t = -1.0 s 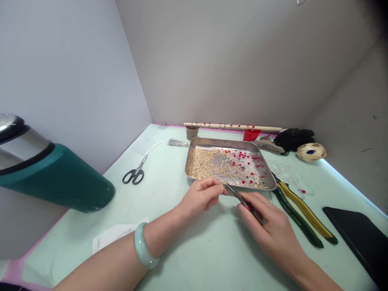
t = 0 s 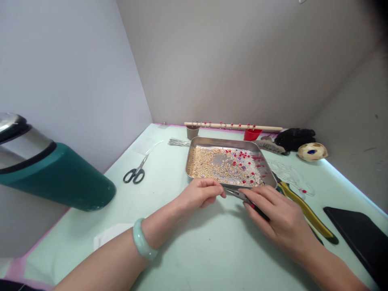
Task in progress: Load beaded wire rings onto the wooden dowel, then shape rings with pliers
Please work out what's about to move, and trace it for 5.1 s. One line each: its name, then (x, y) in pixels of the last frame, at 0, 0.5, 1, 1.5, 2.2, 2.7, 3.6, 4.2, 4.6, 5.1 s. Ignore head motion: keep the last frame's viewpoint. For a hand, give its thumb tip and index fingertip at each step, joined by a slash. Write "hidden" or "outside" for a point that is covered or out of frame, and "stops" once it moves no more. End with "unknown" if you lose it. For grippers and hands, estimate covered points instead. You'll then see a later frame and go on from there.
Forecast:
small black-handled pliers: (245, 199) (245, 199) (246, 200) (241, 204) (244, 201) (243, 202) (240, 206) (246, 198) (249, 203) (245, 204)
small beaded wire ring: (224, 188) (224, 189) (225, 187) (225, 186) (225, 183) (226, 184) (224, 185) (226, 185) (227, 196) (226, 202)
left hand: (225, 189)/(225, 197) (224, 190)/(224, 198) (226, 191)/(225, 196) (225, 189)/(225, 194) (225, 183)/(223, 191) (228, 185)/(227, 191) (224, 186)/(223, 193) (225, 187)/(226, 195) (227, 197)/(226, 205) (227, 203)/(226, 211)
right hand: (249, 205)/(240, 192) (249, 205)/(241, 193) (247, 206)/(238, 200) (243, 209)/(232, 214) (240, 207)/(234, 197) (241, 208)/(237, 197) (238, 209)/(235, 196) (244, 204)/(239, 193) (255, 207)/(241, 194) (254, 205)/(240, 196)

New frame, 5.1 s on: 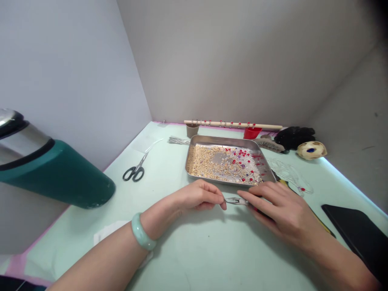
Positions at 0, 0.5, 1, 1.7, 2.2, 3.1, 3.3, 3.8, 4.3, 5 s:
small black-handled pliers: (244, 201) (242, 208) (245, 209) (246, 201) (248, 200) (247, 200) (247, 200) (247, 200) (247, 201) (241, 199)
small beaded wire ring: (226, 200) (222, 207) (223, 202) (225, 193) (226, 189) (226, 193) (226, 193) (226, 191) (227, 189) (226, 185)
left hand: (226, 200)/(226, 209) (221, 210)/(223, 217) (219, 202)/(222, 210) (223, 194)/(226, 201) (224, 186)/(230, 199) (224, 194)/(227, 201) (223, 195)/(227, 202) (224, 194)/(228, 200) (224, 190)/(229, 195) (221, 189)/(226, 191)
right hand: (253, 203)/(239, 194) (250, 210)/(236, 202) (246, 211)/(234, 205) (249, 205)/(238, 195) (250, 203)/(239, 194) (250, 204)/(240, 193) (248, 203)/(240, 192) (249, 204)/(239, 195) (247, 207)/(235, 194) (242, 207)/(231, 199)

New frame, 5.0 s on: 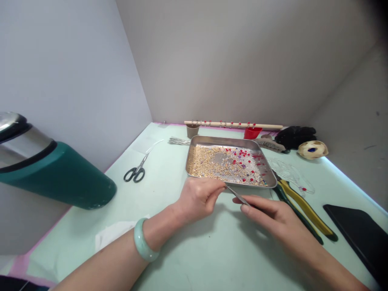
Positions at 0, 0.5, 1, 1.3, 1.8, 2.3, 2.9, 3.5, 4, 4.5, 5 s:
left hand: (221, 189)/(227, 191) (220, 183)/(225, 185) (224, 186)/(226, 195) (226, 189)/(226, 199) (226, 195)/(222, 204) (228, 189)/(231, 197) (217, 184)/(220, 187) (221, 191)/(223, 194) (228, 192)/(227, 202) (223, 193)/(224, 202) (226, 186)/(228, 193)
right hand: (243, 207)/(232, 199) (241, 201)/(231, 200) (239, 206)/(232, 195) (239, 208)/(233, 198) (245, 209)/(234, 199) (244, 202)/(235, 191) (244, 202)/(237, 198) (244, 205)/(236, 200) (250, 204)/(241, 192) (247, 205)/(235, 193) (244, 205)/(238, 194)

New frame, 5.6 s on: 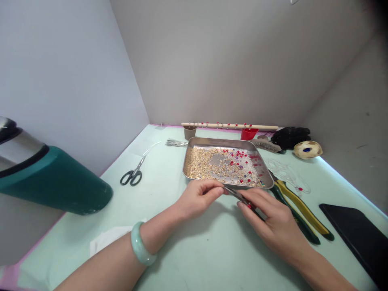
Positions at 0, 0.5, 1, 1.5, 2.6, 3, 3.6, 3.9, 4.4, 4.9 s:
small black-handled pliers: (244, 200) (244, 201) (244, 203) (244, 204) (245, 212) (245, 218) (244, 197) (241, 200) (240, 203) (239, 204)
small beaded wire ring: (224, 188) (225, 188) (225, 191) (225, 192) (225, 205) (224, 213) (223, 184) (223, 186) stops
left hand: (224, 190)/(228, 194) (226, 190)/(229, 196) (226, 192)/(227, 200) (227, 193)/(227, 203) (225, 207)/(224, 218) (224, 213)/(222, 225) (224, 187)/(227, 192) (225, 189)/(229, 191) (221, 191)/(225, 195) (220, 192)/(223, 195)
right hand: (242, 206)/(236, 196) (241, 205)/(234, 196) (242, 208)/(235, 200) (244, 208)/(236, 201) (248, 216)/(236, 207) (247, 220)/(234, 214) (241, 202)/(234, 194) (237, 204)/(231, 197) (236, 206)/(229, 199) (235, 209)/(228, 199)

